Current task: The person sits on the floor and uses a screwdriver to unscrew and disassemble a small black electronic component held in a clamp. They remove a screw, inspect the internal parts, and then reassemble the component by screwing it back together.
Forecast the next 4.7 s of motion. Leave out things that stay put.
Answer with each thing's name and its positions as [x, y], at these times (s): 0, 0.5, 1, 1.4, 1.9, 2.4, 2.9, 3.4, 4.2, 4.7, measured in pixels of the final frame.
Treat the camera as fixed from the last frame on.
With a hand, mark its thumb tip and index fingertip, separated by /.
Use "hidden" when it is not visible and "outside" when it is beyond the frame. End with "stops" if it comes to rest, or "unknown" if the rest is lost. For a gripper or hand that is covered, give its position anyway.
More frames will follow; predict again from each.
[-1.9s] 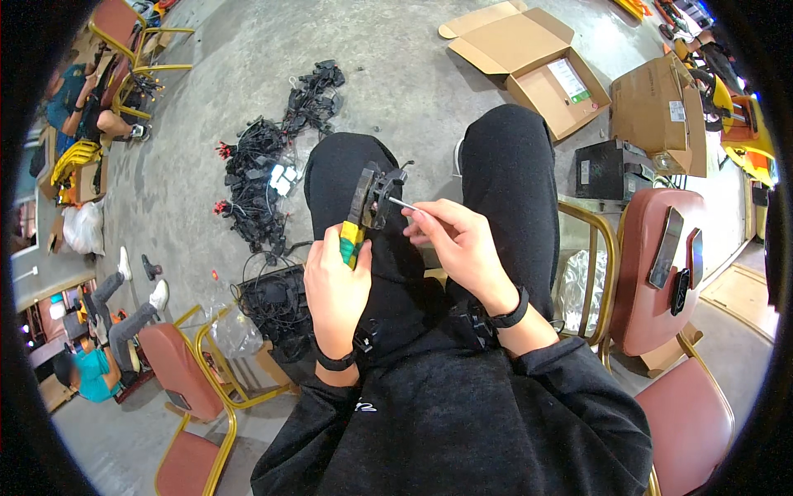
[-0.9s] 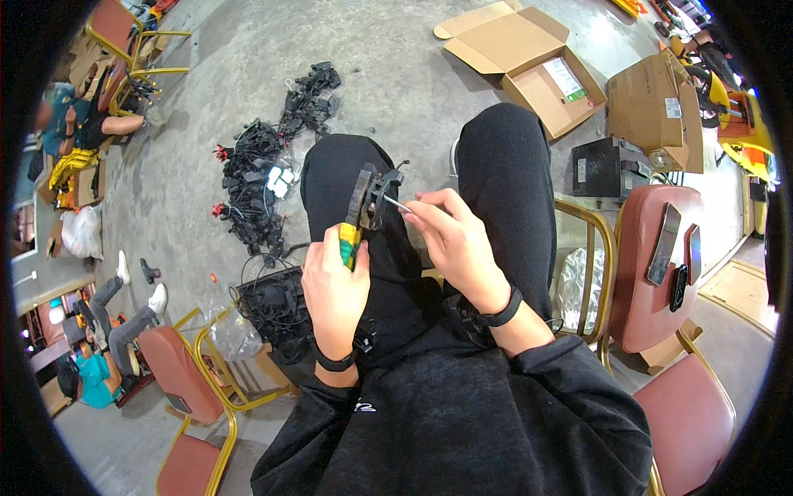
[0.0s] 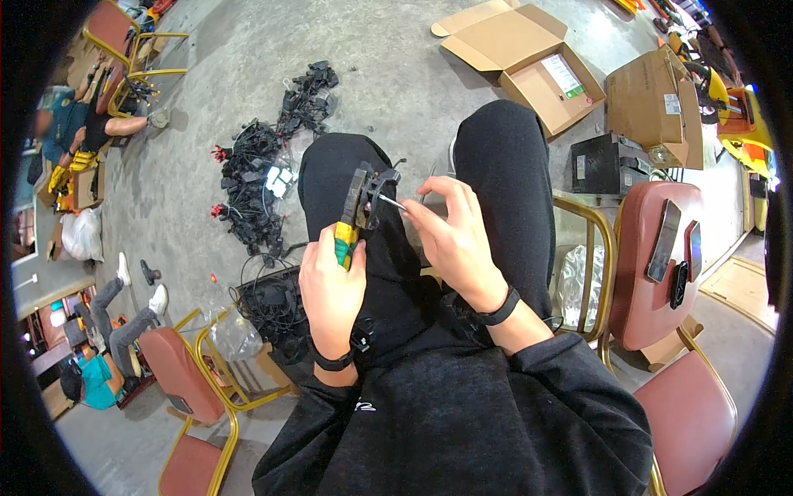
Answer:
right hand: [414, 217]/[412, 202] [409, 218]/[404, 197] [405, 216]/[393, 217] [406, 220]/[403, 209] [407, 219]/[406, 202] [406, 216]/[395, 217] [405, 220]/[402, 202] [407, 217]/[398, 215] [412, 219]/[409, 202] [409, 222]/[406, 206]

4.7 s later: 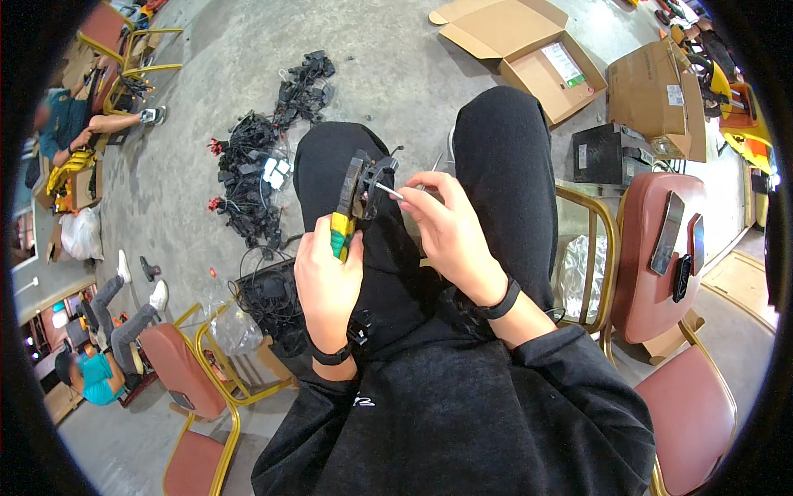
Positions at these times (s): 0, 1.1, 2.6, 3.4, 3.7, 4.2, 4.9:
silver L-shaped hex key: [416, 191] [401, 194] [429, 191] [403, 194] [398, 197] [425, 191] [401, 197]
right hand: [407, 212]/[403, 196] [407, 207]/[402, 193] [424, 210]/[409, 193] [409, 202]/[394, 214] [402, 211]/[399, 199] [412, 210]/[406, 193] [404, 208]/[400, 209]

